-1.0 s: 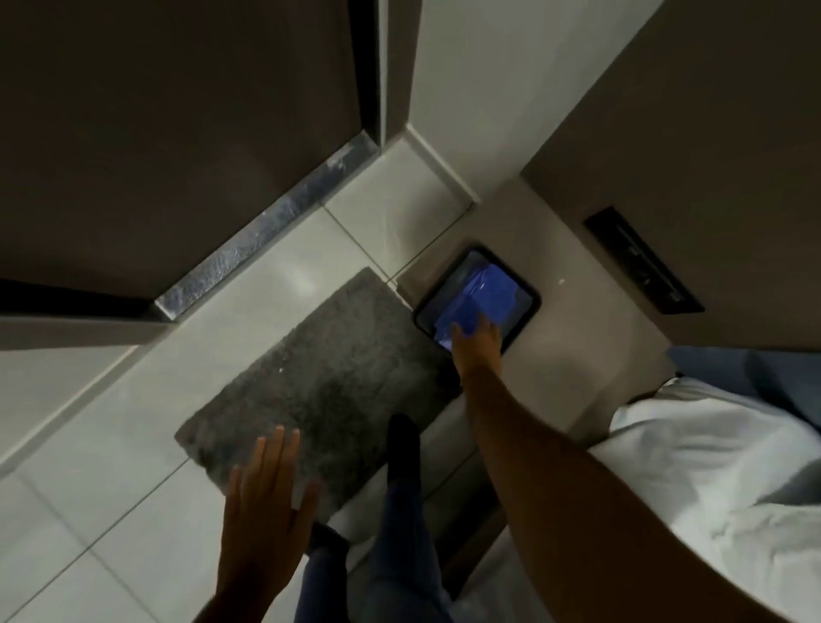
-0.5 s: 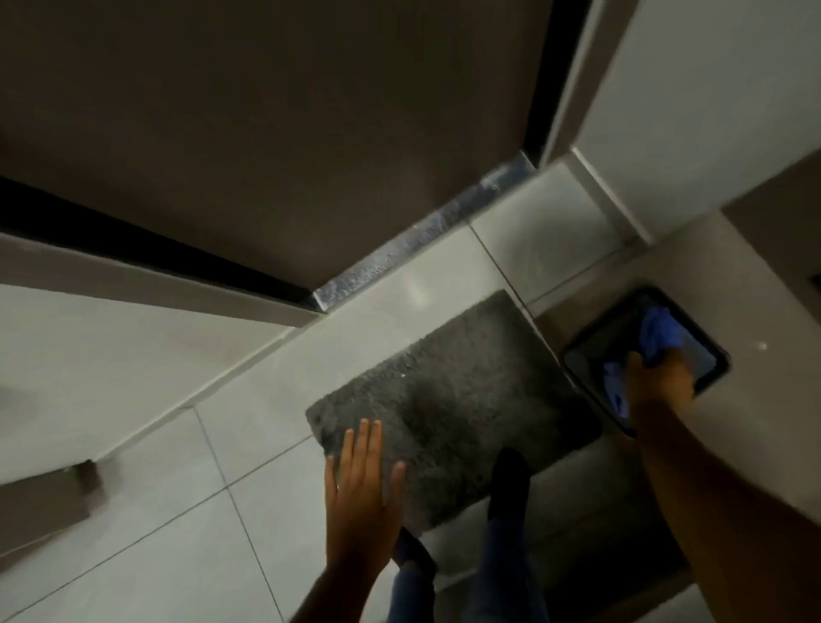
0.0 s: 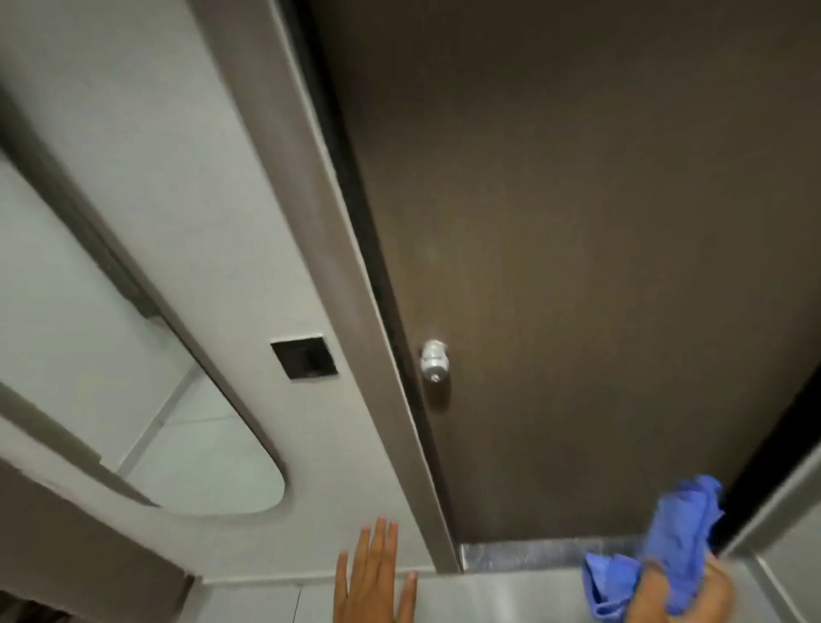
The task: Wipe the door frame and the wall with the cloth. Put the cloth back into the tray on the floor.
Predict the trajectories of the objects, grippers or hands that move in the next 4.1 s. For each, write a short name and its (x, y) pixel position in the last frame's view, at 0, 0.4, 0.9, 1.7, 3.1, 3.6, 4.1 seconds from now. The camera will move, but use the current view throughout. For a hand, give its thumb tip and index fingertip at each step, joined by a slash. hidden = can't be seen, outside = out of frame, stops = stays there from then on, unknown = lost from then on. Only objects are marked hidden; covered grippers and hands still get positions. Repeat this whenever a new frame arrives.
blue cloth: (670, 546) (345, 133) (262, 121) outside (243, 12) outside outside
left hand: (413, 546)/(405, 509) (210, 160)/(174, 99) (201, 75)/(153, 6) (191, 74)/outside (191, 74)/(150, 6) unknown
right hand: (641, 457)/(633, 448) (306, 191)/(322, 90) (250, 171)/(242, 88) outside outside (485, 91)/(461, 20) outside

